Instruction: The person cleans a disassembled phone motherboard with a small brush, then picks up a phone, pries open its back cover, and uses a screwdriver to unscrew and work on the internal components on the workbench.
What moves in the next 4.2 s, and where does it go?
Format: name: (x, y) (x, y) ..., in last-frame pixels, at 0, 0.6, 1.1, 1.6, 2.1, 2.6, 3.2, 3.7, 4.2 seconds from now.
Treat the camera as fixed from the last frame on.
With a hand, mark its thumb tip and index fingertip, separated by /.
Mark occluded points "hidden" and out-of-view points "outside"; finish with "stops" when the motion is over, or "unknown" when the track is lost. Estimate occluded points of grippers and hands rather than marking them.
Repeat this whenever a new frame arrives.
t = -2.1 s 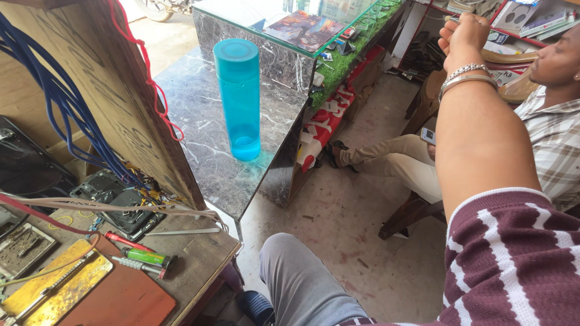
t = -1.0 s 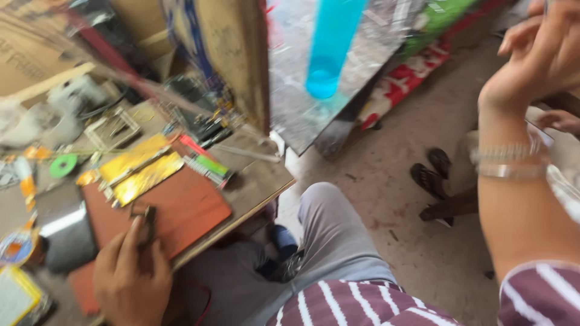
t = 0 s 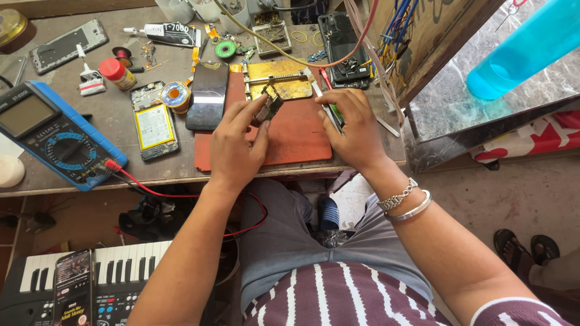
small phone motherboard: (268, 106) (274, 114) (275, 111) (274, 108) (277, 108) (275, 108) (272, 106) (266, 71) (263, 62)
left hand: (266, 125)/(265, 97) (274, 128)/(274, 102) (276, 127)/(275, 102) (275, 127)/(274, 100) (276, 127)/(275, 101) (274, 126)/(271, 99) (273, 126)/(267, 92) (269, 86)/(267, 49) (266, 77)/(264, 41)
right hand: (321, 113)/(321, 101) (313, 127)/(314, 100) (310, 129)/(311, 100) (314, 122)/(312, 97) (338, 107)/(330, 89) (335, 108)/(328, 94) (437, 160)/(438, 144) outside unknown

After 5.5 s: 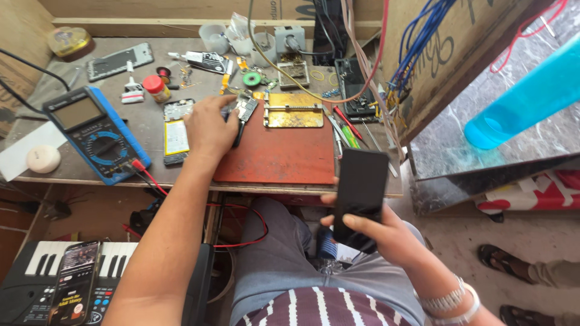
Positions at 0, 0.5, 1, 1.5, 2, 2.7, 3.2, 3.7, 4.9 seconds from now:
black smartphone: (360, 197) (314, 166) (320, 158) (312, 157) (314, 162) (312, 164) (314, 165) stops
red string with ejector pin: (512, 40) (512, 40) (512, 40) (512, 40) (512, 40) (428, 91) (420, 94) (420, 93) (507, 61)
left hand: (239, 109)/(235, 93) (293, 148)/(291, 118) (304, 172)/(297, 157) (295, 165)/(287, 155) (295, 171)/(289, 160) (298, 169)/(294, 157) stops
right hand: (349, 218)/(339, 183) (314, 165)/(303, 159) (337, 165)/(350, 132) (332, 166)/(339, 142) (475, 99)/(506, 94) (358, 159)/(360, 153) (350, 157)/(353, 152) (349, 157)/(352, 153) (478, 102)/(493, 94)

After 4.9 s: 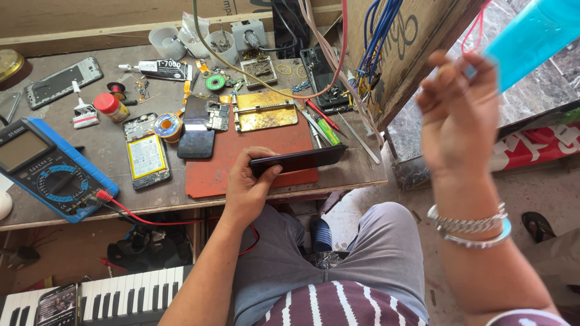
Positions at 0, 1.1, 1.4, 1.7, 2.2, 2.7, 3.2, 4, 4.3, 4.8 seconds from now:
black smartphone: (298, 160) (290, 169) (288, 172) (289, 173) (286, 174) (292, 166) (292, 165) (293, 165) (292, 166) (297, 161)
SIM card tray: hidden hidden hidden hidden hidden (258, 151) (260, 148) (200, 138) (195, 140) (191, 143)
left hand: (279, 167)/(272, 157) (258, 161)/(239, 147) (258, 160)/(241, 154) (259, 161)/(242, 156) (254, 162)/(252, 161) (253, 148)/(253, 137) (256, 146)/(260, 131) (197, 133)/(187, 123) (191, 133)/(181, 127) (200, 146)/(192, 141)
right hand: (450, 78)/(463, 67) (296, 158)/(288, 132) (296, 164)/(292, 136) (297, 164)/(291, 138) (293, 163)/(287, 141) (298, 153)/(293, 132) (297, 150)/(296, 128) (298, 150)/(293, 128) (298, 151)/(294, 128) (302, 147)/(301, 126)

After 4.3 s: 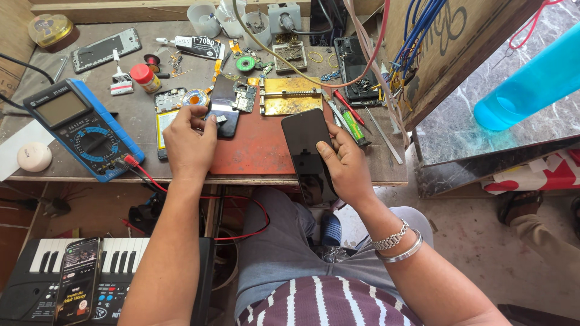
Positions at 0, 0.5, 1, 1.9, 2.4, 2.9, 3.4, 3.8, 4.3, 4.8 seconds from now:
black smartphone: (311, 157) (316, 152) (295, 154) (278, 142) (281, 143) (283, 144) (284, 143) (283, 143) (285, 145) (290, 149)
left hand: (216, 112)/(207, 105) (223, 125)/(216, 120) (265, 143)/(273, 137) (288, 152)/(271, 115) (294, 156)/(263, 110) (296, 158)/(259, 110) (298, 156)/(261, 109) (298, 154)/(261, 108) (300, 157)/(267, 106) (303, 163)/(283, 109)
right hand: (318, 142)/(317, 119) (323, 139)/(326, 117) (299, 170)/(317, 149) (311, 170)/(303, 164) (313, 173)/(307, 169) (316, 179)/(313, 172) (313, 170)/(313, 168) (311, 166)/(316, 167) (307, 151)/(314, 153) (303, 125)/(300, 87)

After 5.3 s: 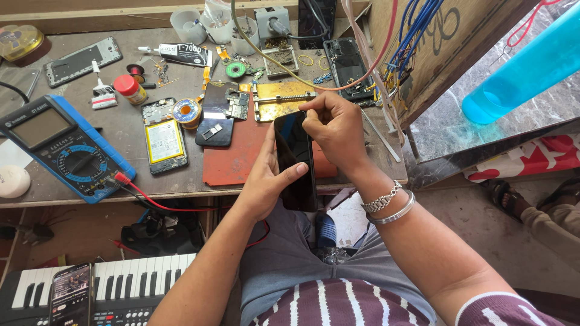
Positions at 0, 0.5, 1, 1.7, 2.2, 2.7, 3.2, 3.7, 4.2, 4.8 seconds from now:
black smartphone: (295, 159) (295, 154) (297, 132) (305, 133) (312, 137) (323, 145) (328, 153) (296, 141) (276, 146) (275, 145)
left hand: (306, 169)/(280, 117) (314, 177)/(281, 108) (311, 153)/(283, 87) (314, 159)/(294, 92) (318, 162)/(308, 96) (322, 170)/(323, 111) (323, 175)/(324, 112) (282, 128)/(254, 104) (273, 130)/(236, 104) (273, 130)/(234, 106)
right hand: (303, 109)/(299, 107) (325, 129)/(320, 124) (326, 133)/(326, 116) (331, 131)/(322, 117) (336, 132)/(316, 86) (337, 122)/(326, 118) (338, 162)/(336, 125) (315, 169)/(332, 141) (320, 169)/(315, 157) (320, 166)/(314, 157)

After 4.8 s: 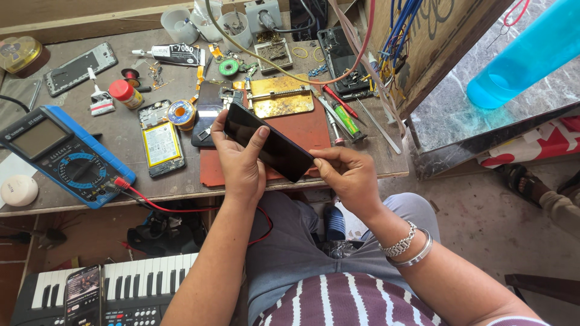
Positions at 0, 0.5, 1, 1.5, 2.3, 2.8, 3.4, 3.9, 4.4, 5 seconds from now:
black smartphone: (270, 142) (267, 142) (267, 141) (273, 147) (278, 138) (276, 138) (278, 138) (280, 143) (284, 149) (289, 154)
left hand: (266, 127)/(227, 104) (260, 124)/(224, 106) (261, 125)/(225, 108) (279, 135)/(242, 103) (296, 148)/(247, 95) (288, 142)/(258, 94) (290, 146)/(260, 96) (295, 151)/(267, 96) (304, 155)/(271, 97) (308, 165)/(273, 99)
right hand: (317, 161)/(310, 151) (314, 158)/(308, 146) (313, 152)/(310, 141) (307, 169)/(308, 163) (301, 146)/(320, 136) (298, 134)/(305, 120) (291, 126)/(298, 102) (289, 113)/(293, 80) (296, 91)/(286, 83) (298, 100)/(290, 95)

